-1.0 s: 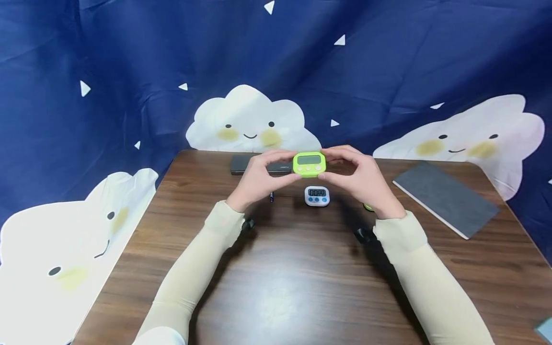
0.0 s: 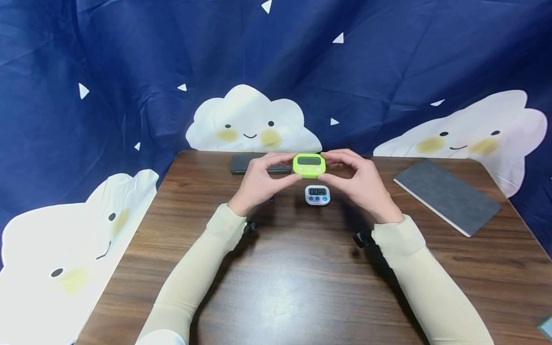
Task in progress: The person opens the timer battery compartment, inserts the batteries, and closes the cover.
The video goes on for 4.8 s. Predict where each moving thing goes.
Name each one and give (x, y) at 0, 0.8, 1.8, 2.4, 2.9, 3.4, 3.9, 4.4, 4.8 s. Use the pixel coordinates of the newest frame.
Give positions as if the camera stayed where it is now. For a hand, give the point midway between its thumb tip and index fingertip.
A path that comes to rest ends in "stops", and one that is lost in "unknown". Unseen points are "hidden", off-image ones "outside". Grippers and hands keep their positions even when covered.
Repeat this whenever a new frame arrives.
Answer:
green digital timer: (309, 165) (309, 163) (315, 161) (314, 168) (312, 166) (313, 167) (317, 174) (316, 163) (306, 160)
right hand: (326, 166) (329, 164) (333, 156) (330, 161) (329, 165) (330, 168) (336, 174) (334, 168) (322, 169)

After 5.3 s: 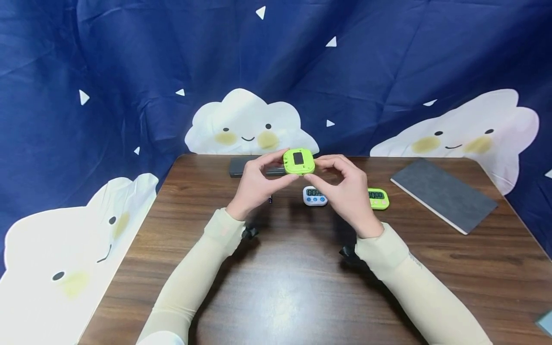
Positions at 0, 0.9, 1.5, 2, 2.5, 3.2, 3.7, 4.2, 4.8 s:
green digital timer: (298, 161) (301, 169) (296, 169) (277, 169) (255, 160) (256, 160) (249, 155) stops
green battery cover: (309, 159) (311, 169) (309, 168) (291, 167) (272, 210) (270, 225) stops
left hand: (301, 164) (302, 171) (298, 172) (278, 170) (257, 162) (257, 162) (251, 157) stops
right hand: (315, 170) (318, 164) (314, 164) (296, 162) (278, 206) (278, 220) (276, 192) stops

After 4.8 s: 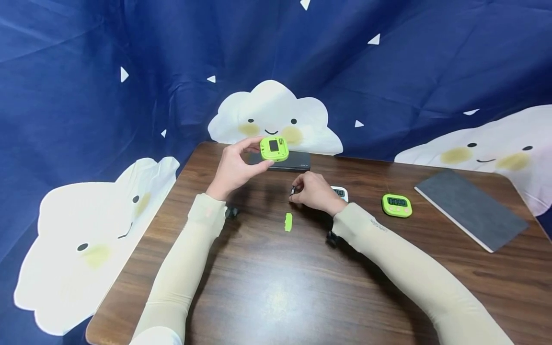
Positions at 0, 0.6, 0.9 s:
small black battery: (292, 192) (289, 145) (283, 145)
right hand: (298, 192) (296, 148) (290, 149)

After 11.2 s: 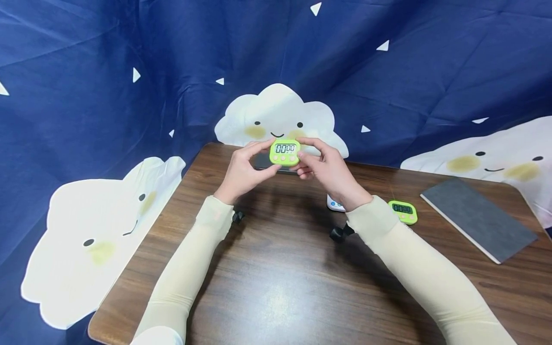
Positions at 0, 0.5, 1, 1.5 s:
green digital timer: (285, 152) (285, 153) (287, 163) (288, 189)
left hand: (284, 153) (285, 155) (287, 166) (289, 192)
right hand: (303, 147) (299, 155) (299, 168) (300, 194)

